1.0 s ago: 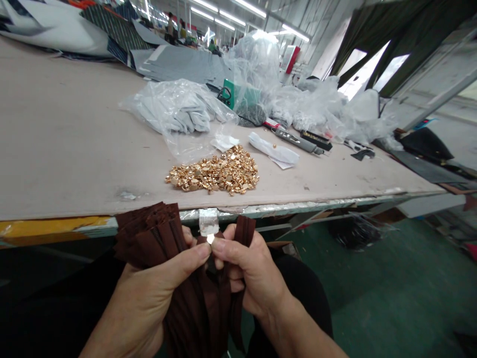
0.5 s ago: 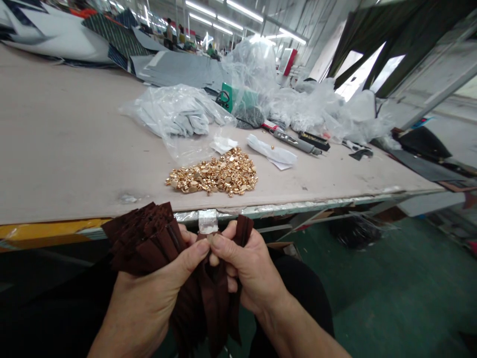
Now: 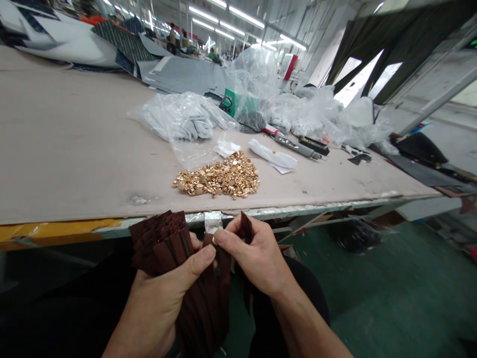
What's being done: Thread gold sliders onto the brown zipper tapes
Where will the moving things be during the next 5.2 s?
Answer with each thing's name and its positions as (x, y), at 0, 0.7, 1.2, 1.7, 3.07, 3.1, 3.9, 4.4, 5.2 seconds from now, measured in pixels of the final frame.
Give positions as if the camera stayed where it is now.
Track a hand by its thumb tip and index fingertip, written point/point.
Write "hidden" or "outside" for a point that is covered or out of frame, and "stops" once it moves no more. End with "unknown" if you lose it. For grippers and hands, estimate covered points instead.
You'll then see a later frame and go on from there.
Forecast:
large bundle of brown zipper tapes: (165, 251) (167, 252) (174, 251) (165, 250) (176, 259) (177, 259) (184, 270) (186, 273) (180, 264)
small bundle of brown zipper tapes: (245, 231) (234, 204) (237, 219) (270, 205) (250, 272) (250, 272) (247, 257) (254, 260) (258, 274)
brown zipper tape: (218, 280) (214, 264) (220, 240) hidden hidden hidden hidden hidden hidden
brown zipper tape: hidden hidden hidden hidden hidden hidden hidden (222, 279) (225, 297)
left hand: (217, 245)/(199, 241) (214, 245)/(203, 245) (223, 253)/(211, 251) (211, 253)/(204, 252) (216, 257)/(211, 272) (216, 256)/(212, 267) (226, 279)/(217, 272) (231, 279)/(225, 253) (218, 260)/(211, 271)
right hand: (216, 232)/(227, 243) (213, 196)/(213, 206) (210, 215)/(211, 235) (236, 206)/(253, 228) (217, 264)/(207, 263) (218, 261)/(208, 260) (205, 258)/(206, 244) (213, 264)/(222, 268) (229, 266)/(223, 265)

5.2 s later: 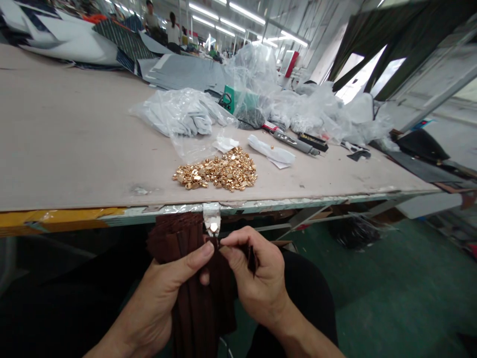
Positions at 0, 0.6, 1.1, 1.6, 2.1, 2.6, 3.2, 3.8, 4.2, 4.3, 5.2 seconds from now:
large bundle of brown zipper tapes: (179, 249) (173, 237) (176, 233) (176, 230) (171, 227) (171, 230) (177, 235) (169, 240) (157, 241) (160, 246) (177, 242)
small bundle of brown zipper tapes: (252, 259) (251, 231) (245, 227) (243, 225) (244, 224) (236, 220) (231, 214) (208, 184) (235, 226) (240, 247) (229, 264)
brown zipper tape: (221, 278) (218, 277) (216, 277) (217, 274) (216, 263) (214, 263) (215, 256) hidden hidden hidden hidden
left hand: (215, 246)/(208, 257) (211, 238)/(205, 252) (213, 238)/(208, 248) (215, 235)/(212, 241) (216, 227)/(204, 231) (207, 229)/(200, 241) (217, 239)/(207, 239) (205, 239)/(201, 246) (196, 241)/(199, 240) (199, 244)/(200, 242) (217, 243)/(211, 255)
right hand: (225, 252)/(219, 250) (223, 236)/(235, 243) (218, 232)/(229, 241) (216, 230)/(225, 238) (217, 223)/(224, 237) (215, 215)/(225, 227) (205, 210)/(207, 226) (198, 184)/(207, 188) (206, 225)/(207, 235) (203, 248)/(205, 255) (214, 247)/(205, 232)

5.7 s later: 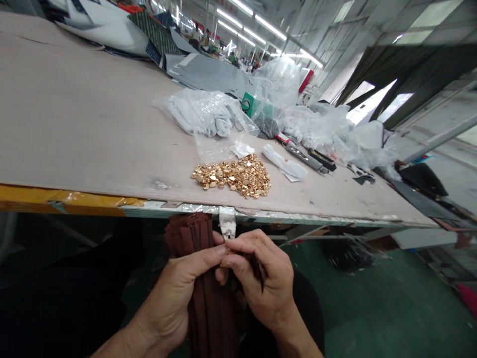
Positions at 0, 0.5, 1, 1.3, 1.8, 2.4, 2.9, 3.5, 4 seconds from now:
large bundle of brown zipper tapes: (192, 242) (192, 252) (200, 261) (199, 260) (191, 251) (188, 243) (192, 234) stops
small bundle of brown zipper tapes: (258, 271) (254, 259) (259, 268) (267, 255) (261, 274) (268, 251) (262, 241) (260, 235) (263, 236)
brown zipper tape: hidden hidden hidden (230, 257) (223, 289) (231, 290) (229, 290) (234, 279) (229, 275)
gold slider: (227, 250) (224, 245) (230, 234) stops
left hand: (230, 249)/(223, 262) (229, 259)/(225, 269) (242, 281)/(235, 270) (238, 266)/(231, 252) (229, 251)/(217, 266) (226, 249)/(219, 264) (231, 250)/(229, 253) (235, 243)/(225, 242) (232, 239)/(218, 249)
right hand: (230, 257)/(223, 242) (229, 245)/(222, 235) (209, 282)/(229, 266) (235, 250)/(240, 262) (234, 266)/(228, 264) (243, 249)/(246, 263) (237, 246)/(247, 255) (234, 239)/(242, 250) (237, 228)/(241, 243)

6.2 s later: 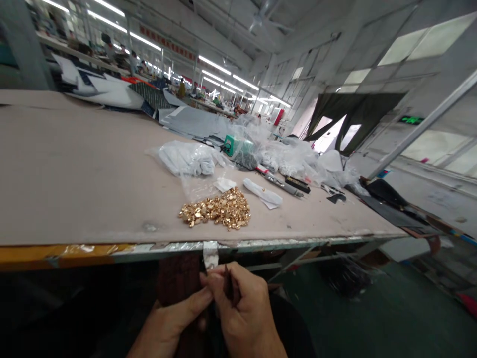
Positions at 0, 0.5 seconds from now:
right hand: (212, 281)/(208, 292) (211, 272)/(207, 279)

